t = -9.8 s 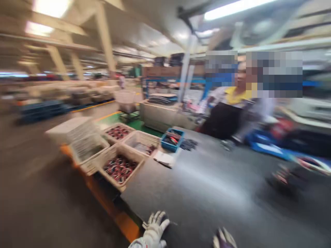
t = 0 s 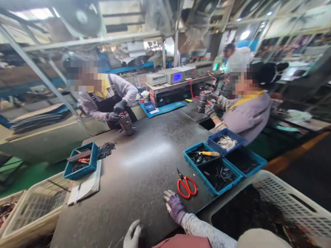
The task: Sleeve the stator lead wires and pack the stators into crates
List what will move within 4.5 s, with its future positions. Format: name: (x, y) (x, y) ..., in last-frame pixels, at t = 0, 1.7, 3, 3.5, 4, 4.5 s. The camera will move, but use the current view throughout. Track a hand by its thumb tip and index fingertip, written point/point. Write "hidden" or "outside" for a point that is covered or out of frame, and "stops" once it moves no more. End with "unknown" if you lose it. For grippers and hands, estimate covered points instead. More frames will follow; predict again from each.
left hand: (138, 226)/(138, 223) (135, 213)/(136, 215) (133, 212)/(134, 216) (133, 213)/(135, 215) (133, 213)/(135, 215) (132, 211)/(131, 207)

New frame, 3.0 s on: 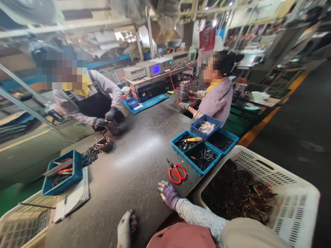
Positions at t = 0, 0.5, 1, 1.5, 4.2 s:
left hand: (131, 210)/(133, 213) (131, 211)/(133, 212) (131, 211)/(133, 212) (129, 209)/(129, 206) (148, 156)/(143, 146)

